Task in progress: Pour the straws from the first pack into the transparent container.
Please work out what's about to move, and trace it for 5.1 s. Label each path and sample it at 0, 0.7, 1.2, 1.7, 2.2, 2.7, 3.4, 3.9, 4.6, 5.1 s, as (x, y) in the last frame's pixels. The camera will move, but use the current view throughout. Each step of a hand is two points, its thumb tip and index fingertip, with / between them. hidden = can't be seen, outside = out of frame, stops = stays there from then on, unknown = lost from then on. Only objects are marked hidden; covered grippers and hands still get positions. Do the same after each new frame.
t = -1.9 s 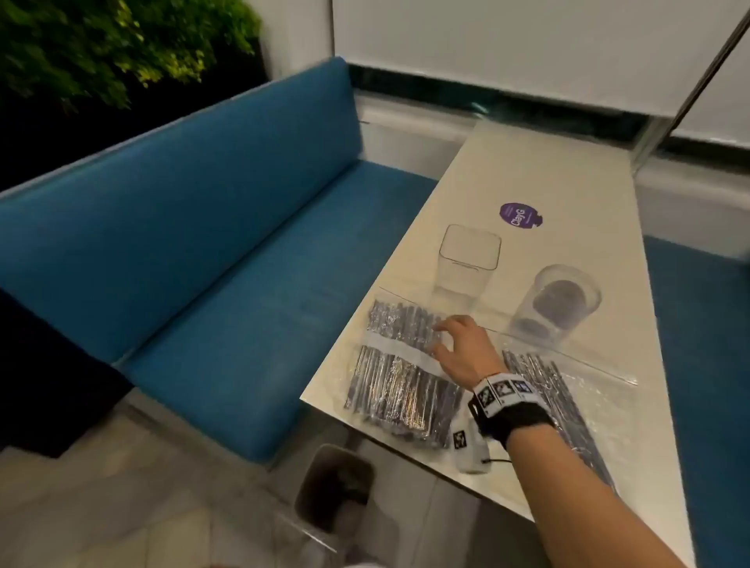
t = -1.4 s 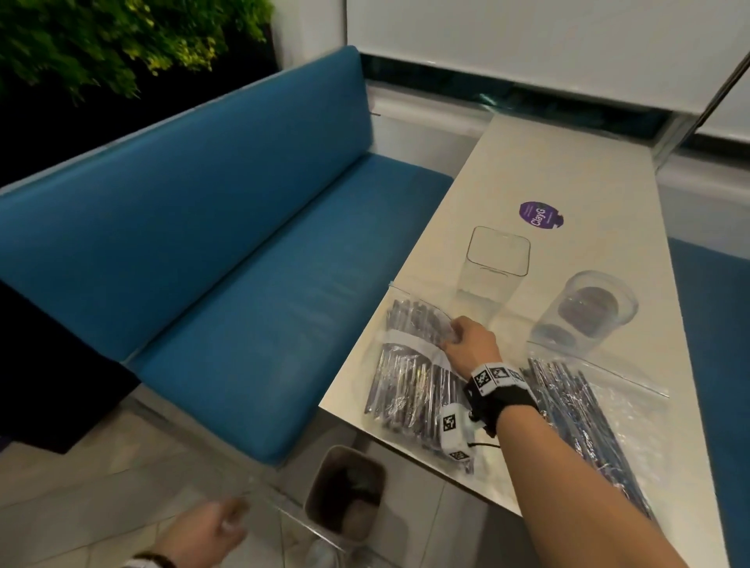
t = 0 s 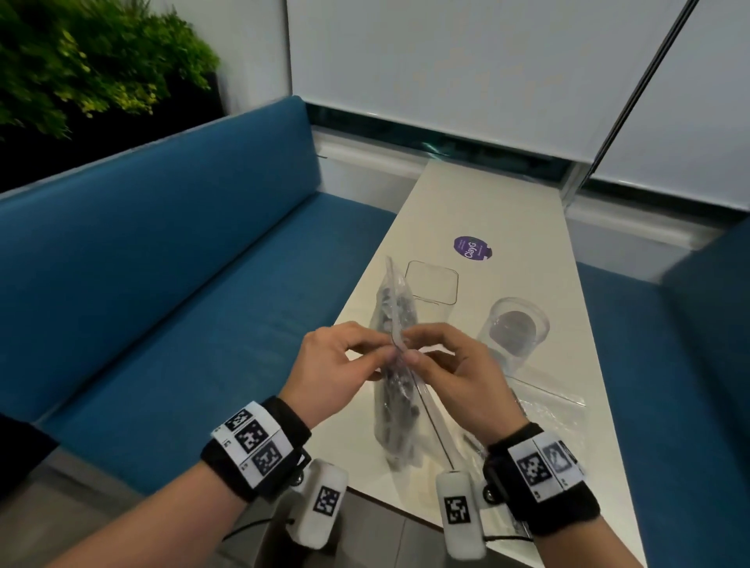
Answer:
clear zip bag: (400, 375) (400, 389) (399, 381) (395, 390) (388, 370) (384, 365) (378, 390) (391, 378) (390, 397) (398, 387)
thick bundle of wrapped straws: (396, 381) (392, 394) (399, 393) (390, 386) (386, 357) (393, 364) (377, 390) (389, 370) (397, 389) (396, 380)
left hand: (389, 351)/(395, 346) (362, 331)/(370, 335) (392, 330)/(389, 348) (362, 334)/(379, 316) (374, 284)/(347, 327) (362, 351)/(332, 315) (336, 303)/(335, 333) (366, 317)/(358, 344) (343, 324)/(348, 338) (346, 386)/(374, 325)
right hand: (412, 351)/(402, 337) (442, 339)/(446, 348) (406, 340)/(400, 347) (435, 343)/(428, 343) (421, 328)/(413, 311) (452, 337)/(472, 323) (442, 370)/(443, 350) (457, 397)/(437, 312) (427, 417)/(420, 346) (409, 408)/(458, 327)

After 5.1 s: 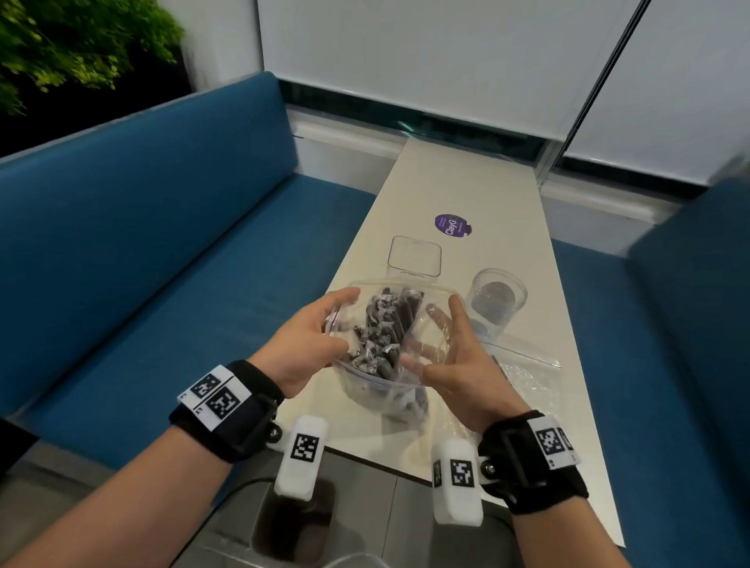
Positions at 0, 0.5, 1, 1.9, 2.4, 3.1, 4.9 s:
clear zip bag: (389, 351) (399, 337) (394, 335) (372, 381) (365, 391) (370, 390) (393, 377)
thick bundle of wrapped straws: (387, 345) (403, 330) (396, 326) (371, 364) (371, 359) (375, 361) (392, 346)
left hand: (339, 354)/(363, 294) (373, 375)/(364, 289) (352, 358)/(349, 293) (367, 393)/(356, 314) (369, 407)/(371, 325) (371, 399)/(370, 306) (407, 394)/(391, 320)
right hand: (400, 369)/(444, 293) (399, 367)/(464, 283) (389, 370)/(459, 282) (380, 403)/(412, 306) (373, 407)/(392, 316) (378, 410)/(394, 324) (361, 413)/(372, 373)

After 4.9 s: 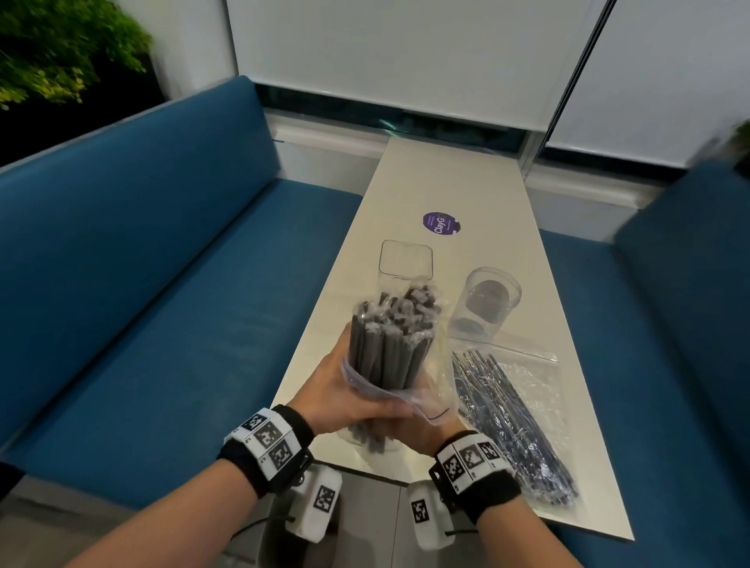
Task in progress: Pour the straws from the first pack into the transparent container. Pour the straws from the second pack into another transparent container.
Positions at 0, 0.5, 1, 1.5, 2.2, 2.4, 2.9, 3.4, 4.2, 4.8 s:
clear zip bag: (393, 389) (388, 364) (451, 339) (439, 303) (435, 156) (428, 164) (418, 199) (444, 150) (374, 403) (417, 419)
thick bundle of wrapped straws: (389, 357) (369, 317) (437, 307) (410, 279) (423, 189) (418, 203) (409, 242) (409, 274) stops
clear zip bag: (513, 416) (513, 416) (513, 416) (513, 416) (513, 416) (513, 416) (513, 416) (513, 416) (513, 416) (558, 421)
left hand: (408, 409)/(386, 331) (402, 333)/(396, 306) (422, 368)/(371, 251) (402, 294)/(434, 251) (438, 208)/(432, 189) (433, 227)/(429, 206) (413, 235)/(404, 192) (411, 177)/(409, 131) (333, 373)/(324, 347) (395, 372)/(391, 350)
right hand: (362, 428)/(370, 384) (374, 427)/(400, 335) (408, 389)/(423, 356) (447, 282)/(431, 274) (427, 184)/(443, 168) (423, 195)/(437, 182) (420, 220)/(431, 210) (450, 175)/(467, 156) (419, 407)/(409, 384) (528, 434)/(576, 407)

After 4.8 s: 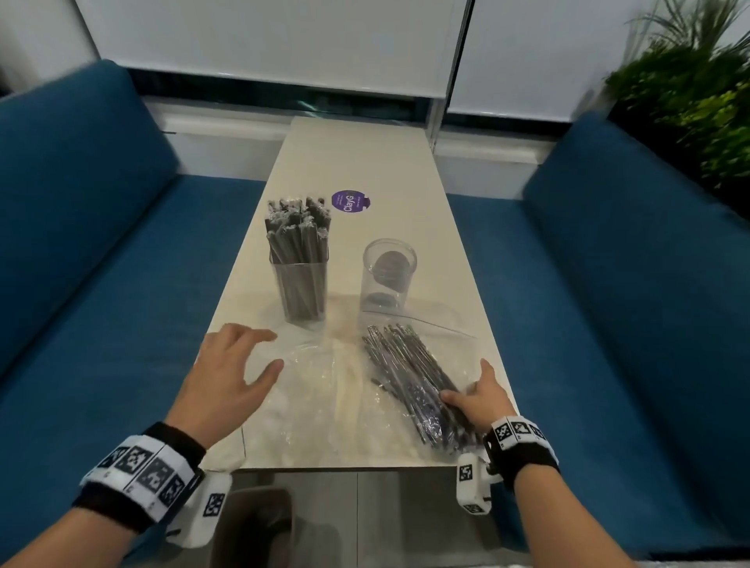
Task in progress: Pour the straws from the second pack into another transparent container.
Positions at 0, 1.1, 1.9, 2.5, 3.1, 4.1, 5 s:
clear zip bag: (420, 381) (474, 332) (466, 366) (436, 357) (455, 356) (467, 344) (466, 315)
slim bundle of wrapped straws: (414, 384) (467, 344) (480, 330) (429, 323) (450, 306) (466, 354) (471, 323)
left hand: (281, 363)/(277, 340) (457, 299)/(468, 288) (467, 334)/(471, 342) (468, 369)/(460, 359) (482, 324)/(485, 326) (464, 290)/(465, 317) (447, 273)/(441, 285)
right hand: (437, 393)/(480, 358) (555, 324)/(562, 286) (473, 378)/(461, 360) (461, 365)/(477, 364) (498, 326)/(496, 338) (523, 290)/(511, 300) (523, 297)/(519, 289)

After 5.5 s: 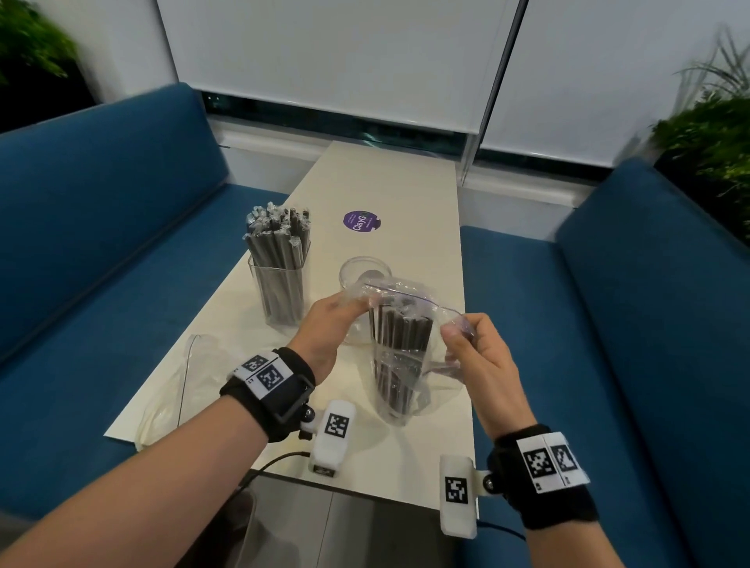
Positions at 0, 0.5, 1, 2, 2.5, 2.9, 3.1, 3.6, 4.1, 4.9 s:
clear zip bag: (404, 345) (410, 348) (409, 357) (405, 367) (410, 395) (408, 393) (407, 386) (400, 348) (415, 355) (383, 197)
slim bundle of wrapped straws: (400, 354) (414, 371) (407, 376) (419, 367) (430, 368) (414, 370) (404, 362) (396, 313) (392, 324) (386, 192)
left hand: (380, 293)/(382, 292) (386, 301)/(400, 319) (388, 315)/(374, 307) (380, 381)/(387, 320) (414, 403)/(398, 354) (406, 412)/(389, 353) (404, 397)/(397, 325) (414, 346)/(397, 306) (374, 377)/(430, 323) (402, 233)/(394, 211)
right hand: (443, 326)/(447, 333) (391, 391)/(436, 335) (404, 361)/(421, 342) (400, 434)/(425, 344) (411, 397)/(434, 365) (408, 398)/(417, 366) (407, 379)/(431, 359) (361, 408)/(426, 310) (425, 395)/(419, 336) (379, 182)/(394, 161)

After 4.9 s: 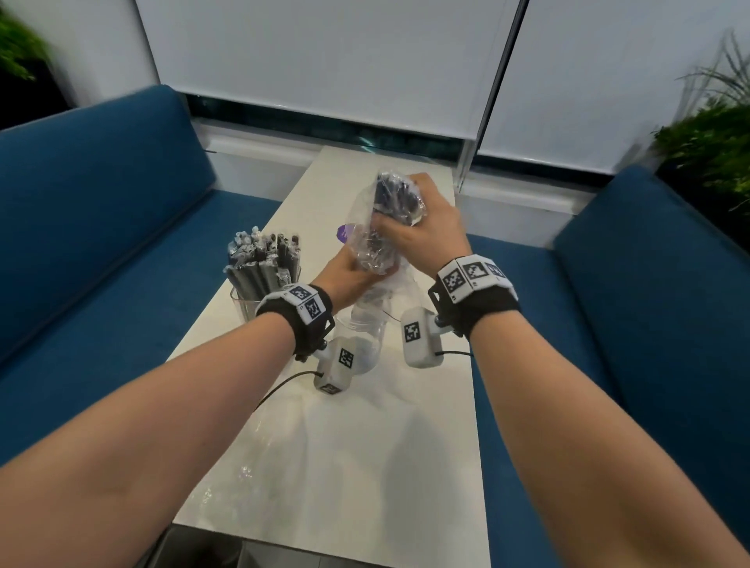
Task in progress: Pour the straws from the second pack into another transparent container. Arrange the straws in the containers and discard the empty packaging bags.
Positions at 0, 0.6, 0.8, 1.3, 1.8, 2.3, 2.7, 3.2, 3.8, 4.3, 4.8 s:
clear zip bag: (382, 228) (375, 234) (380, 239) (369, 260) (369, 276) (449, 256) (388, 482) (382, 439) stops
slim bundle of wrapped straws: (387, 228) (376, 234) (380, 239) (364, 278) (355, 323) (355, 323) (355, 323) (355, 323) (370, 305) stops
left hand: (403, 266)/(394, 239) (397, 274)/(386, 239) (405, 271)/(387, 261) (375, 291)/(353, 245) (374, 288)/(354, 232) (374, 286)/(361, 222) (362, 457)/(358, 402) (354, 353)/(340, 286) (368, 299)/(372, 279) (373, 296)/(374, 268) (366, 294)/(371, 274)
right hand: (377, 212)/(394, 187) (377, 212)/(391, 198) (384, 217)/(397, 204) (361, 238)/(385, 209) (378, 246)/(387, 240) (518, 264)/(487, 267) (424, 493)/(439, 468) (422, 352)/(440, 311) (377, 274)/(393, 264) (373, 290)/(380, 273) (383, 286)/(391, 263)

